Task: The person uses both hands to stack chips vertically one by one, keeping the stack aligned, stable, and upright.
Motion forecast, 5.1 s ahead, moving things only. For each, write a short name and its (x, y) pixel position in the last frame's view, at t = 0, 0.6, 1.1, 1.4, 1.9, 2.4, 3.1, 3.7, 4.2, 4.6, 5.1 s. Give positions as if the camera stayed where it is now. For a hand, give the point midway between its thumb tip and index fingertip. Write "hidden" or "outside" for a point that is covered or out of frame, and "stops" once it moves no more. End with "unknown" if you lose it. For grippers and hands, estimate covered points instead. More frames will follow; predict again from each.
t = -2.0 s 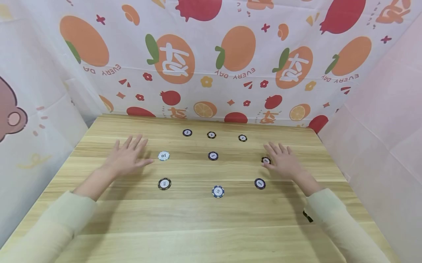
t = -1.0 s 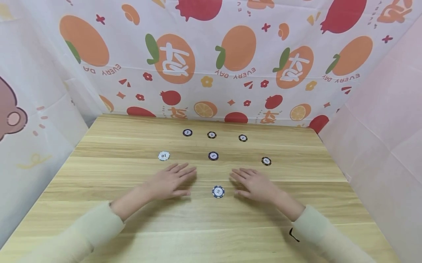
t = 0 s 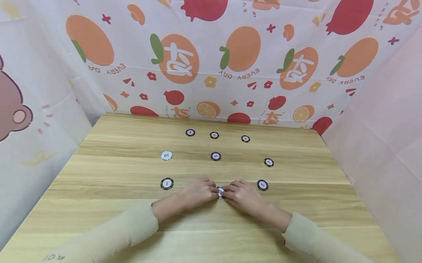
blue and white poker chip: (220, 192) (220, 192) (220, 192) (220, 192) (219, 187) (213, 178) stops
left hand: (204, 196) (204, 196) (205, 196) (205, 196) (204, 191) (198, 183) (202, 178) stops
right hand: (211, 197) (212, 196) (212, 197) (212, 197) (210, 192) (204, 182) (203, 181) (204, 181) (214, 182) (234, 178) (245, 185)

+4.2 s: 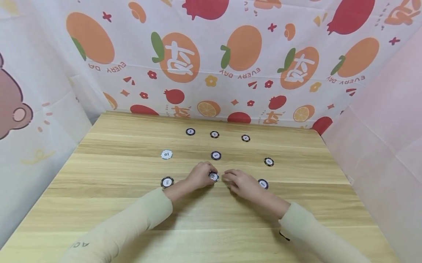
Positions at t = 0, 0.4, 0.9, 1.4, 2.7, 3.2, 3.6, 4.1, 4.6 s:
purple poker chip: (263, 183) (262, 183) (262, 184) (262, 184) (262, 185) (261, 182) (261, 183) (256, 180) (248, 180)
right hand: (214, 181) (235, 178) (245, 185) (246, 185) (248, 186) (248, 185) (246, 185) (241, 184) (233, 183)

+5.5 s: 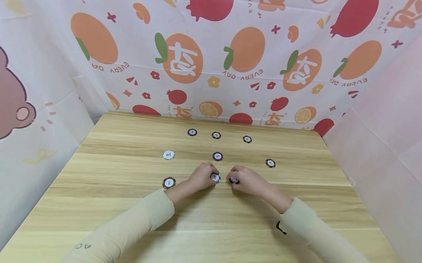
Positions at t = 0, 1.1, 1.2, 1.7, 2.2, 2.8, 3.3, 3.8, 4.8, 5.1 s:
purple poker chip: (235, 180) (221, 180) (220, 179) (217, 179) stops
right hand: (219, 183) (206, 181) (206, 181) (204, 180) (210, 180) (208, 179) (218, 169) (254, 158) (257, 162) (257, 162)

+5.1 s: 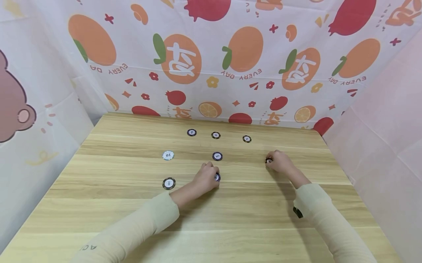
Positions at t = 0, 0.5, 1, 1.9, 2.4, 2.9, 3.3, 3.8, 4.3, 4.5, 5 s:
black poker chip: (269, 161) (269, 161) (267, 161) (255, 164) (248, 168) (241, 172) (236, 173) (231, 175) (224, 176) (220, 177) (215, 177)
right hand: (257, 162) (256, 162) (253, 162) (241, 166) (234, 171) (226, 175) (221, 177) (216, 178) (208, 179) (204, 180) (201, 178)

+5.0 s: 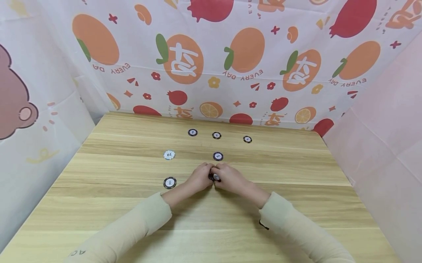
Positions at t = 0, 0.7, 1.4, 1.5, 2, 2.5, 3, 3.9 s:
right hand: (202, 178) (208, 178) (208, 178) (208, 178) (214, 169) (208, 158) (202, 158) (202, 158)

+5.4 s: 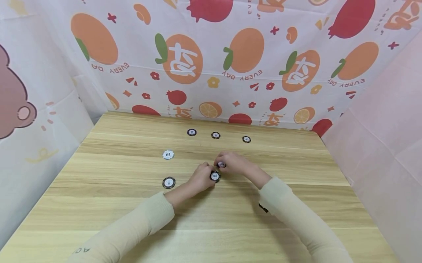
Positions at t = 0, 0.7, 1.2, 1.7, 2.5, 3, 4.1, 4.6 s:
purple poker chip: (221, 164) (218, 172) (215, 175) stops
right hand: (206, 167) (203, 175) (202, 177) (200, 177) (201, 174) (207, 178) (208, 177) (217, 164)

